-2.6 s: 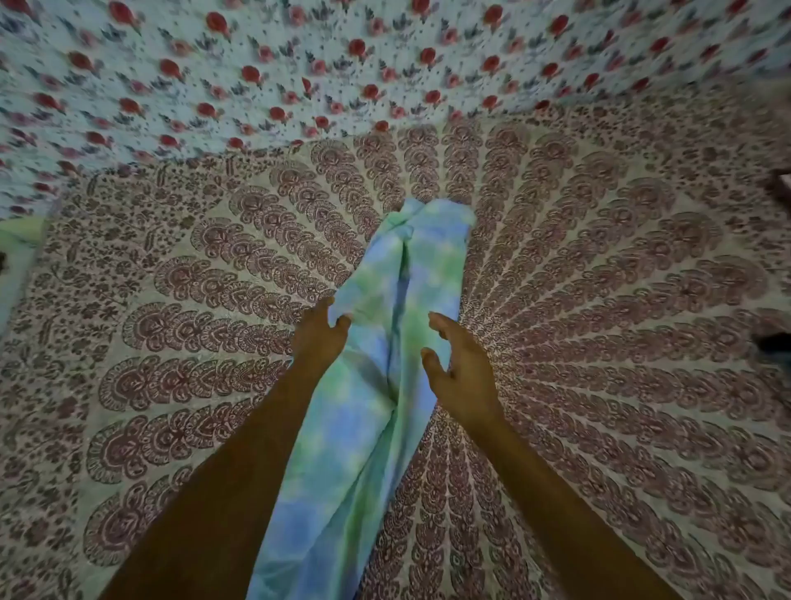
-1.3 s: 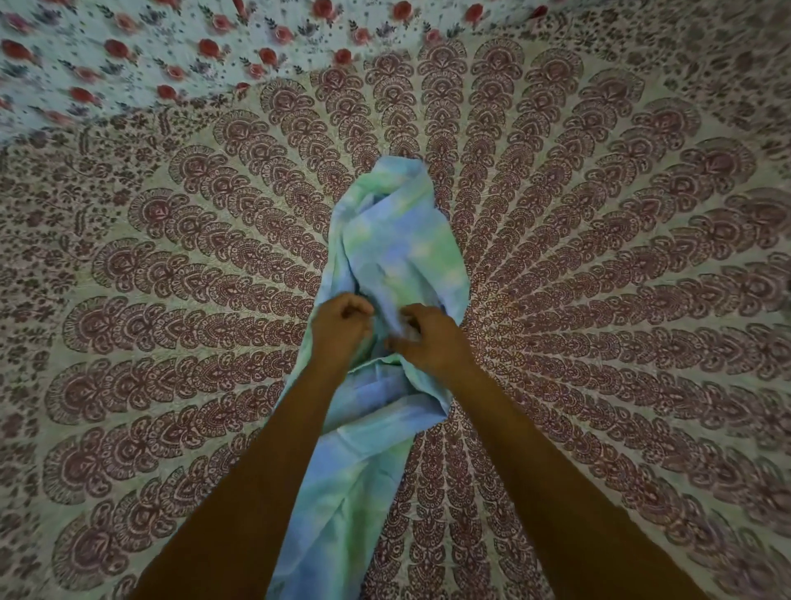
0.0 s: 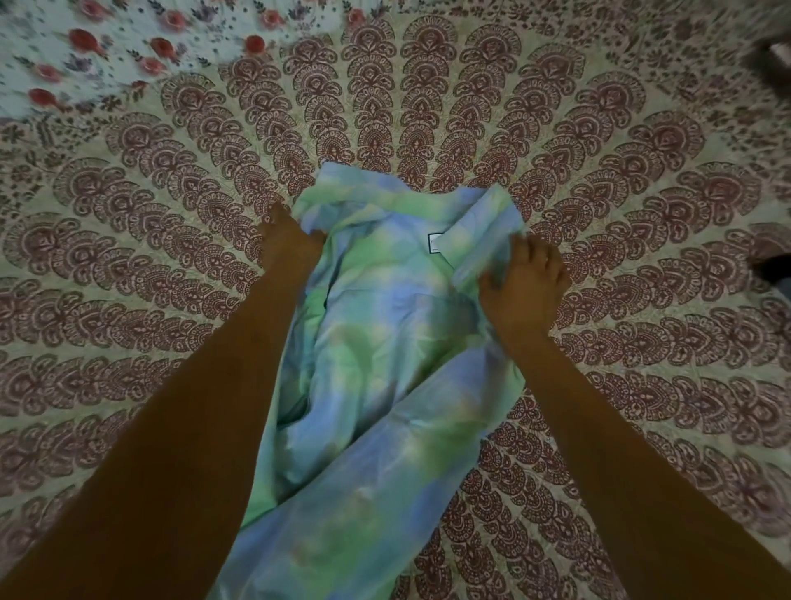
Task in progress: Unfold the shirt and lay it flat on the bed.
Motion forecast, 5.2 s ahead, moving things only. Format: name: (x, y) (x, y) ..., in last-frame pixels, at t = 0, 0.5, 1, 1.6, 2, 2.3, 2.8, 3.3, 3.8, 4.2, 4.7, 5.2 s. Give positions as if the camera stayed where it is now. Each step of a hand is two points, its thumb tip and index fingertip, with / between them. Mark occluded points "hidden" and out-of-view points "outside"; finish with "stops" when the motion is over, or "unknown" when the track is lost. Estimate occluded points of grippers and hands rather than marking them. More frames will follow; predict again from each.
green and blue plaid shirt: (383, 377) (384, 374) (414, 396) hidden hidden hidden hidden outside (509, 529) (513, 521) (533, 556) (539, 561)
left hand: (319, 234)/(276, 213) (383, 249)/(385, 255) (388, 255)/(379, 246) unknown
right hand: (485, 272)/(519, 236) (482, 261)/(527, 251) (586, 219)/(584, 240) unknown

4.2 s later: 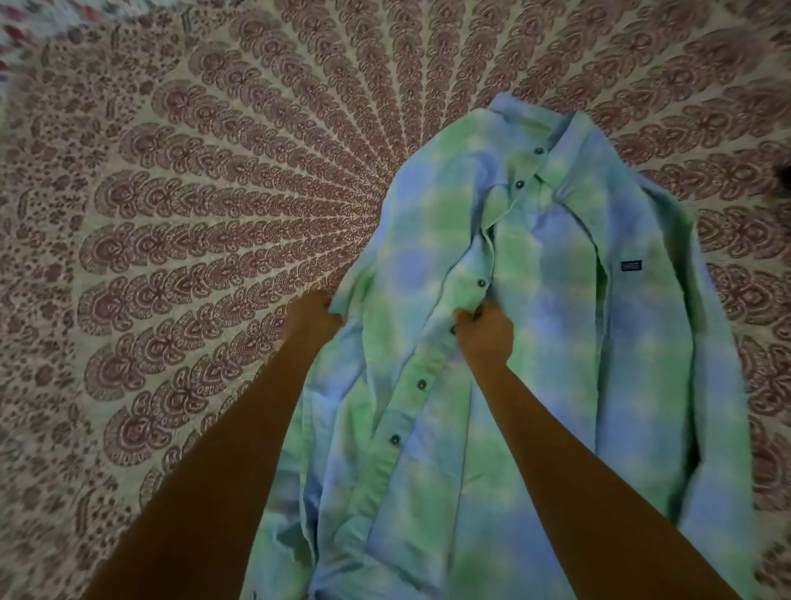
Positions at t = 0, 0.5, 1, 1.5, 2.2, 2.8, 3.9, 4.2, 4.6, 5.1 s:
green and blue plaid shirt: (507, 371) (520, 381) (531, 376) (498, 386) (479, 375) (464, 372) (493, 383) (493, 383) (500, 391) (475, 371)
left hand: (337, 315)/(327, 303) (286, 345)/(300, 329) (296, 434)/(281, 413) (139, 368)/(141, 368) (101, 394)/(115, 389) (70, 458)/(72, 445) (442, 336)/(437, 321) (571, 307)/(563, 296) (605, 300)/(607, 275) (648, 339)/(635, 295)
right hand: (467, 308)/(475, 315) (511, 334)/(549, 305) (304, 397)/(315, 404) (201, 316)/(239, 315) (184, 384)/(200, 379) (147, 441)/(153, 441) (567, 375)/(555, 364) (683, 354)/(719, 339) outside (711, 473)/outside

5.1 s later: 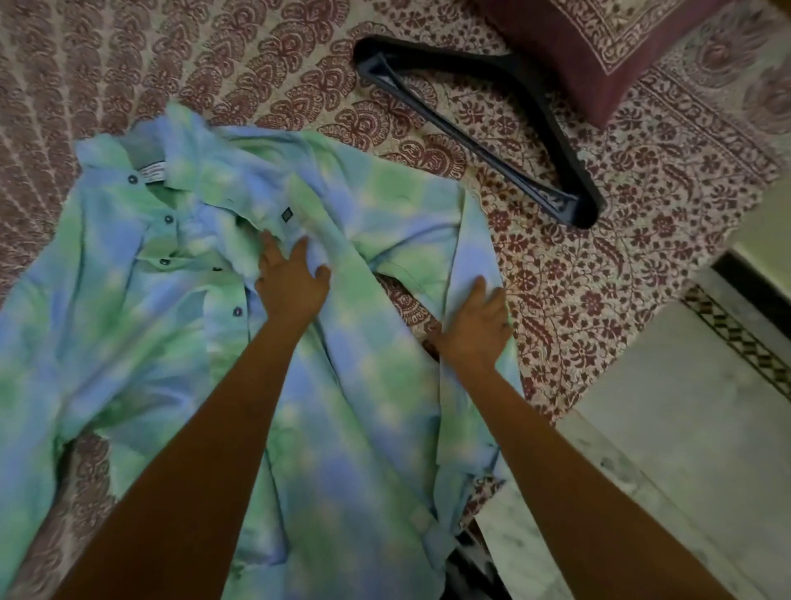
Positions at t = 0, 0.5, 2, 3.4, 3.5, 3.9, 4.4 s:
green and blue plaid shirt: (266, 365) (258, 356) (242, 360) (273, 279) (275, 282) (274, 287) (266, 286)
left hand: (324, 264)/(299, 234) (354, 330)/(336, 272) (354, 329)/(340, 274) (18, 130)/(13, 126) (23, 146)/(17, 127) (123, 155)/(112, 152) (111, 190)/(126, 184)
right hand: (428, 330)/(484, 280) (577, 322)/(573, 319) (620, 384)/(635, 371) (202, 71)/(211, 66) (196, 98)/(204, 68) (179, 130)/(191, 134) (170, 169)/(174, 161)

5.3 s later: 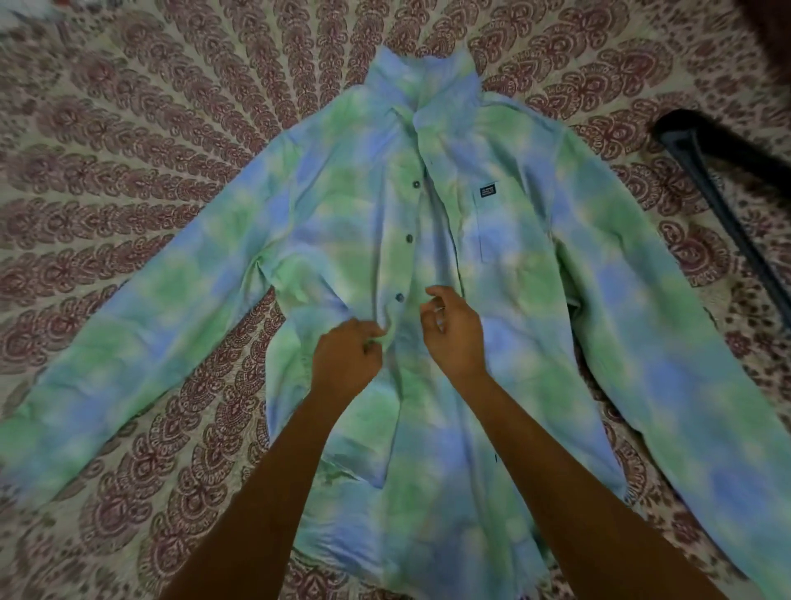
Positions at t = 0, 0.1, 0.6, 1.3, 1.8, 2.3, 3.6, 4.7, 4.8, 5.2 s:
green and blue plaid shirt: (426, 315) (430, 318) (427, 303) (437, 298) (437, 302) (435, 310) (413, 306) (420, 308) (416, 310) (415, 323)
left hand: (376, 341)/(381, 332) (388, 376)/(394, 359) (390, 393)/(379, 368) (324, 492)/(294, 439) (246, 514)/(251, 501) (238, 546)/(248, 499) (169, 549)/(170, 530) (383, 502)/(402, 487) (421, 504)/(437, 495) (440, 530)/(447, 506)
right hand: (430, 308)/(428, 292) (421, 294)/(420, 293) (417, 294)/(419, 305) (342, 451)/(356, 452) (396, 447)/(399, 467) (412, 530)/(419, 533) (390, 526)/(400, 530) (501, 553)/(534, 531) (513, 550)/(540, 537) outside/(447, 557)

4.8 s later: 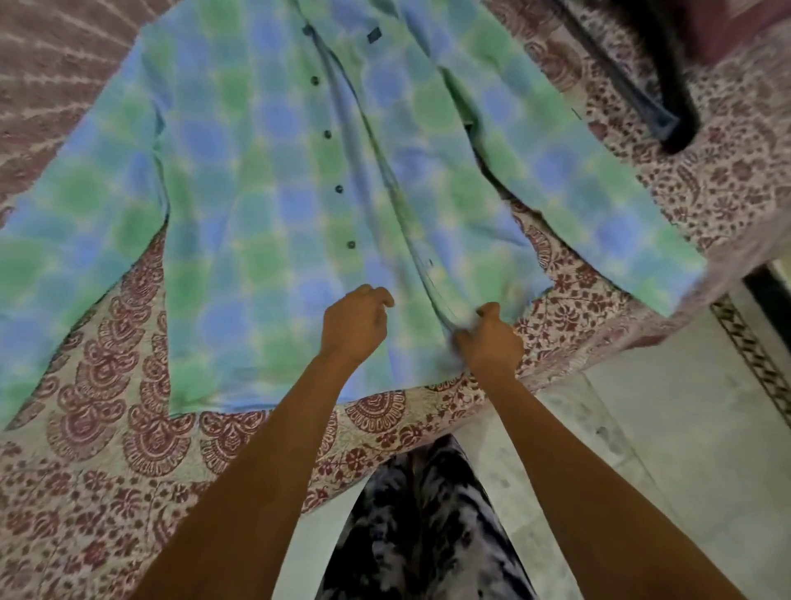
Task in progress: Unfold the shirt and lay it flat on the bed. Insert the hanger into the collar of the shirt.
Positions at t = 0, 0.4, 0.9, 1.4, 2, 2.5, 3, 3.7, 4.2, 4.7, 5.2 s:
black plastic hanger: (637, 56) (637, 56) (637, 56) (637, 56) (637, 56) (637, 56) (637, 56) (637, 56) outside outside outside
left hand: (376, 305)/(389, 300) (397, 321)/(399, 306) (365, 354)/(369, 345) (358, 370)/(358, 353) (365, 384)/(347, 390) (339, 347)/(338, 321) (329, 301)/(323, 271) (557, 61)/(542, 60) (530, 43)/(510, 56) outside outside
right hand: (462, 331)/(482, 318) (424, 354)/(406, 334) (521, 294)/(527, 277) (540, 286)/(543, 263) (558, 341)/(553, 327) (458, 336)/(450, 316) (458, 257)/(455, 230) (668, 70)/(671, 55) (665, 77)/(668, 71) outside outside

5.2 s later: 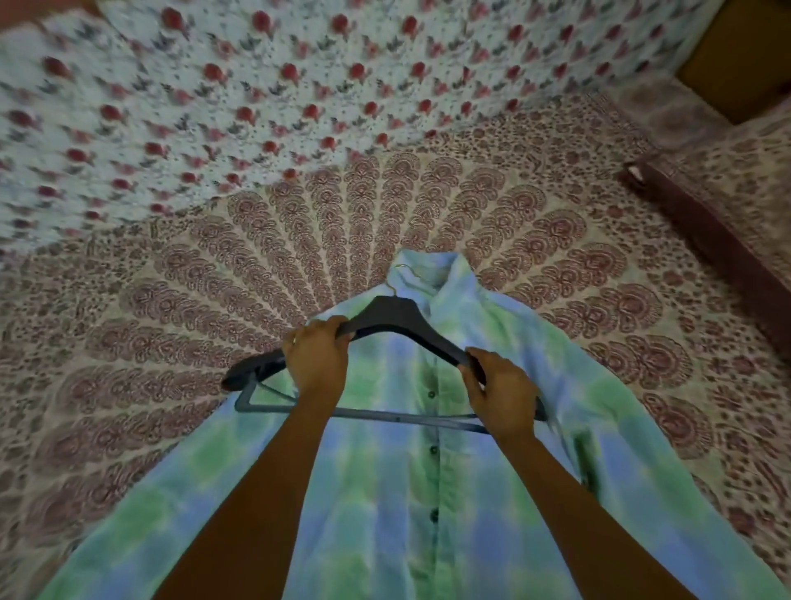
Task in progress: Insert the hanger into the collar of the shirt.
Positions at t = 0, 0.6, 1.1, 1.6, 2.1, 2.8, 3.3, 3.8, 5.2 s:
green and blue plaid shirt: (433, 495) (433, 463) (433, 452) (446, 434) (449, 443) (460, 449) (456, 440) (434, 426) (437, 423)
black plastic hanger: (389, 353) (318, 306) (317, 307) (428, 291) (436, 297) (465, 308) (465, 308) (446, 306) (445, 290)
left hand: (342, 326)/(338, 320) (275, 294)/(272, 289) (276, 297)/(272, 291) (400, 278)/(398, 270) (426, 288)/(421, 275) (367, 345)/(377, 336) (415, 334)/(416, 329) (341, 288)/(352, 295) (367, 329)/(372, 328)
right hand: (465, 359)/(468, 353) (432, 346)/(448, 339) (488, 304)/(486, 315) (463, 300)/(459, 286) (502, 301)/(505, 291) (532, 303)/(530, 297) (533, 303)/(527, 294) (515, 301)/(516, 292) (463, 328)/(472, 314)

